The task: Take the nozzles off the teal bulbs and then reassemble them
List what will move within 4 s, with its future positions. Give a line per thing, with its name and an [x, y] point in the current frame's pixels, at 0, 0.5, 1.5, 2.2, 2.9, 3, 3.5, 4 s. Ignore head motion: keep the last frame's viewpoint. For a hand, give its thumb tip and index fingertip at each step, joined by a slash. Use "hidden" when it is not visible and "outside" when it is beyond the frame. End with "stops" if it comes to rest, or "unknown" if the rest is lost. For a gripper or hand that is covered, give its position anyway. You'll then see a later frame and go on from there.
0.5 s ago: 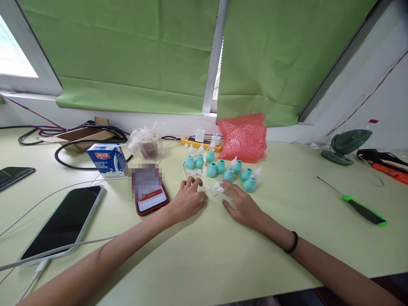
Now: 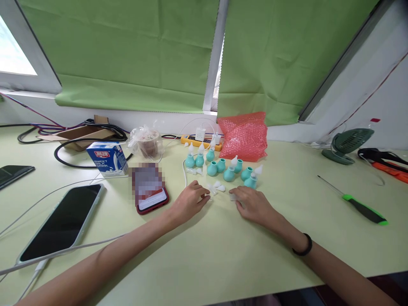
clear plastic nozzle base: [233, 197] [224, 201] [223, 202] [222, 203] [224, 204] [224, 204] [225, 203] [226, 208]
left hand: [210, 197]/[211, 196] [217, 197]/[219, 204] [220, 199]/[220, 212] [218, 202]/[221, 204] [219, 203]/[227, 203] [220, 204]/[228, 201] [222, 210]/[230, 198] [223, 204]/[227, 199]
right hand: [239, 201]/[230, 195] [225, 203]/[220, 199] [224, 205]/[219, 199] [224, 205]/[218, 198] [224, 205]/[222, 200] [224, 204]/[224, 200] [226, 204]/[229, 201] [225, 212]/[224, 204]

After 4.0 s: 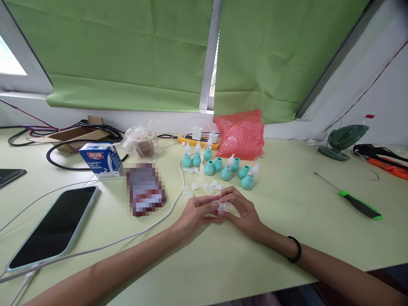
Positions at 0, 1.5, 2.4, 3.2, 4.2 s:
clear plastic nozzle base: [222, 207] [217, 206] [217, 202] [215, 205] [208, 202]
left hand: [219, 203]/[224, 199] [222, 213]/[223, 201] [221, 208]/[219, 199] [220, 207]/[222, 204] [211, 205]/[210, 201]
right hand: [222, 212]/[220, 203] [221, 211]/[216, 200] [222, 208]/[217, 202] [221, 210]/[215, 200] [218, 204]/[212, 189]

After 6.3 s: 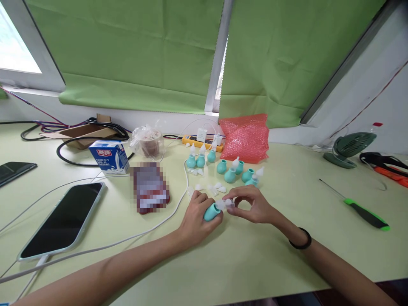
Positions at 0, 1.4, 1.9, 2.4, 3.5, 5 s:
teal bulb: [211, 212] [211, 215] [211, 215] [206, 207] [205, 206] [212, 166]
clear plastic nozzle base: [221, 205] [219, 211] [221, 207] [215, 198] [214, 200] [215, 156]
white nozzle tip: hidden hidden [221, 189] [226, 192] [222, 195] [217, 149]
left hand: [219, 212]/[215, 216] [216, 215]/[214, 214] [223, 212]/[223, 199] [219, 205]/[215, 194] [218, 203]/[219, 201] [200, 193]/[202, 182]
right hand: [228, 211]/[223, 203] [219, 213]/[221, 218] [225, 194]/[219, 189] [225, 193]/[221, 189] [224, 196]/[221, 191] [218, 150]/[215, 152]

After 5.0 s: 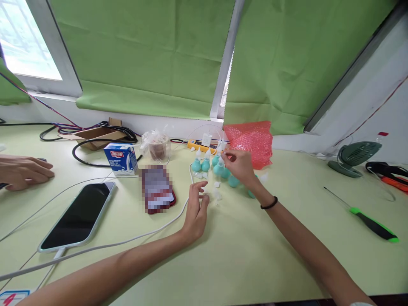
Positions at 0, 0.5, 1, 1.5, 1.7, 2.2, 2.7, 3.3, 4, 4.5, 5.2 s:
clear plastic nozzle base: [217, 195] [217, 195] [215, 196] [222, 199] [224, 199] [222, 200] [223, 200] [222, 202] [224, 204] [223, 203] [224, 198]
left hand: [207, 195]/[209, 185] [211, 208]/[220, 195] [211, 218]/[224, 218] [212, 214]/[223, 219] [215, 208]/[223, 209] [216, 202]/[218, 204] [217, 202]/[214, 202] [217, 200]/[214, 202] [220, 200]/[217, 199] [217, 196]/[218, 200] [222, 205]/[225, 195]
right hand: [224, 155]/[221, 157] [222, 160]/[223, 149] [220, 201]/[211, 199] [221, 201]/[215, 193] [223, 202]/[222, 193] [222, 198]/[221, 194] [224, 196]/[220, 194] [222, 197]/[219, 197] [222, 198]/[220, 199] [223, 197]/[223, 200] [227, 196]/[226, 196]

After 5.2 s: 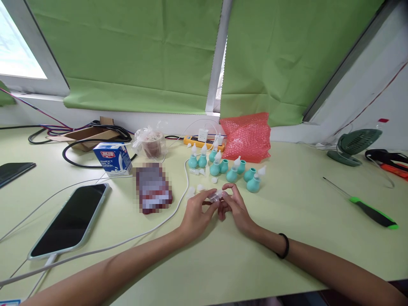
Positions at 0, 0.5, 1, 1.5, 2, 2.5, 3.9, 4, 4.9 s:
teal bulb: [224, 167] [224, 167] [224, 167] [224, 167] [224, 167] [223, 167] [229, 198] [228, 202] [230, 208]
clear plastic nozzle base: [217, 196] [217, 200] [217, 200] [212, 199] [210, 198] [210, 198] [208, 198] [210, 198] [216, 207]
left hand: [218, 202]/[221, 191] [219, 205]/[224, 195] [221, 204]/[225, 195] [217, 202]/[217, 192] [213, 204]/[214, 195] [214, 203]/[214, 195] [212, 204]/[214, 197] [214, 203]/[216, 196] [225, 211]/[222, 206]
right hand: [223, 192]/[223, 192] [223, 191]/[223, 198] [223, 192]/[222, 199] [225, 185]/[221, 180] [234, 160]/[231, 151] [227, 163]/[223, 159] [223, 200]/[223, 195] [223, 202]/[223, 199] [229, 212]/[231, 212]

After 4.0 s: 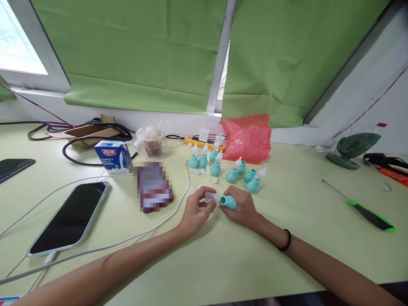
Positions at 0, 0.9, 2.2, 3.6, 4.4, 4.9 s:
teal bulb: [229, 202] [231, 208] [239, 193] [230, 203] [228, 207] [233, 215]
clear plastic nozzle base: [211, 198] [216, 207] [242, 179] [222, 197] [220, 200] [222, 201]
white nozzle tip: [191, 192] [191, 192] hidden [218, 188] [214, 195] [217, 196]
left hand: [215, 203]/[217, 196] [226, 211]/[223, 207] [217, 197]/[222, 192] [220, 187]/[220, 186] [220, 189]/[213, 200] [224, 191]/[215, 200]
right hand: [224, 203]/[224, 200] [230, 212]/[232, 213] [234, 191]/[231, 193] [219, 203]/[223, 208] [218, 206]/[224, 210] [219, 205]/[222, 212]

